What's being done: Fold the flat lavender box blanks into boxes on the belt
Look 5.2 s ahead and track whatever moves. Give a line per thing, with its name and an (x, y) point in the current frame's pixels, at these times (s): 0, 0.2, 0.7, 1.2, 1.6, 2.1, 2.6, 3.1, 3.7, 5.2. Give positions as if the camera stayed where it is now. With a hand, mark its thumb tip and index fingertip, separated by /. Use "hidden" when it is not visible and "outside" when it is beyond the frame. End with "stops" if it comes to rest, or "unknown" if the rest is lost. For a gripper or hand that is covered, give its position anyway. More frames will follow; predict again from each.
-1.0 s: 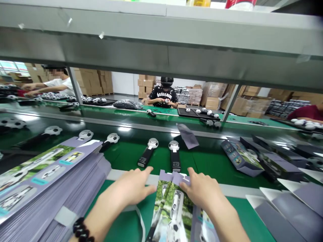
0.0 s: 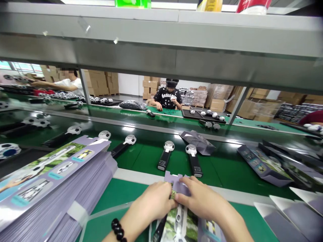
lavender printed box: (184, 218) (186, 214) (178, 208) (182, 183) (189, 185) (184, 187) (178, 190) (163, 180) (210, 149) (298, 164)
lavender printed box: hidden hidden hidden hidden hidden hidden hidden (218, 209) (218, 209) (193, 180)
left hand: (176, 203)/(170, 199) (177, 197)/(173, 188) (173, 189)/(166, 162) (183, 171)/(163, 133) (183, 166)/(167, 136) unknown
right hand: (180, 191)/(180, 180) (209, 186)/(215, 178) (186, 181)/(197, 162) (203, 148)/(184, 141) (209, 141)/(230, 138) unknown

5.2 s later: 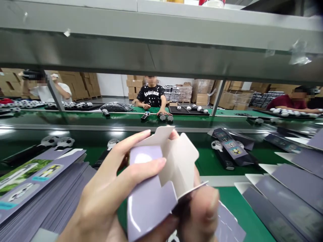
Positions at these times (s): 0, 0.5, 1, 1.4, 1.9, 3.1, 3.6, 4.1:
lavender printed box: (161, 182) (124, 185) (140, 184) (232, 146) stops
lavender printed box: (225, 225) (225, 225) (190, 217) (181, 215) (180, 213) hidden hidden (134, 201)
left hand: (166, 202)/(164, 170) (137, 218)/(131, 152) (116, 198)/(119, 139) (166, 203)/(166, 180) (157, 182)/(162, 169) unknown

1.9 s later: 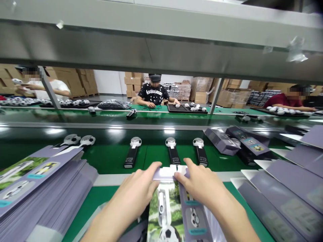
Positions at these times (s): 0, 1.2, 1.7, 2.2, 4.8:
lavender printed box: (177, 208) hidden hidden (129, 196) (231, 147)
lavender printed box: hidden (207, 217) (207, 217) (207, 217) (151, 175)

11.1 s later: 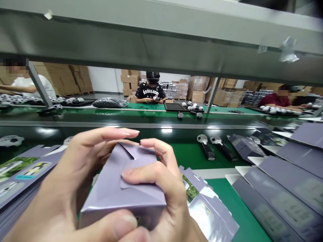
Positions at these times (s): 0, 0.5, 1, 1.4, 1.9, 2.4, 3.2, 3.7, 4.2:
lavender printed box: (129, 188) (176, 135) (223, 146) (223, 148) (227, 147) (225, 147) (220, 141) stops
lavender printed box: (199, 205) (199, 205) (180, 203) (146, 163) (144, 163) (152, 169) (149, 160) (144, 167) (142, 182)
left hand: (124, 197)/(110, 139) (144, 173)/(144, 141) (172, 209)/(167, 196) (135, 142)/(134, 142) (131, 140)/(124, 129) (141, 148)/(135, 136) (138, 153)/(114, 114) unknown
right hand: outside/(130, 181) (179, 144)/(200, 116) (200, 151)/(204, 146) (183, 139)/(174, 139) (212, 146)/(225, 146) (220, 150)/(239, 151) (153, 157)/(137, 144) (172, 180)/(135, 133) unknown

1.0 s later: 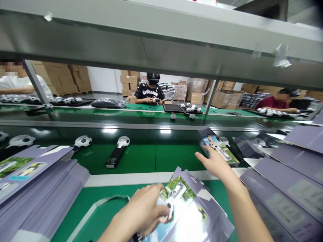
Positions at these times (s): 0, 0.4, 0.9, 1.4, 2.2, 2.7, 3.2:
lavender printed box: (220, 148) (219, 150) (223, 149) (222, 149) (215, 144) stops
lavender printed box: (177, 205) (143, 164) (140, 164) (148, 170) (144, 161) (135, 168) (137, 183)
left hand: (169, 211)/(163, 198) (133, 144)/(132, 143) (128, 142)/(122, 131) (138, 149)/(133, 137) (135, 154)/(112, 116) unknown
right hand: (198, 153)/(201, 147) (180, 141)/(172, 141) (209, 148)/(222, 148) (217, 152)/(235, 153) (149, 159)/(134, 146) (164, 181)/(132, 135) unknown

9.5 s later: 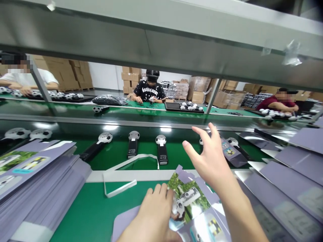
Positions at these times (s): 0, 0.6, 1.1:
lavender printed box: (187, 208) (155, 170) hidden
left hand: (179, 229)/(171, 199) (138, 149)/(135, 148) unknown
right hand: (184, 142)/(191, 130) (193, 130)/(200, 125) unknown

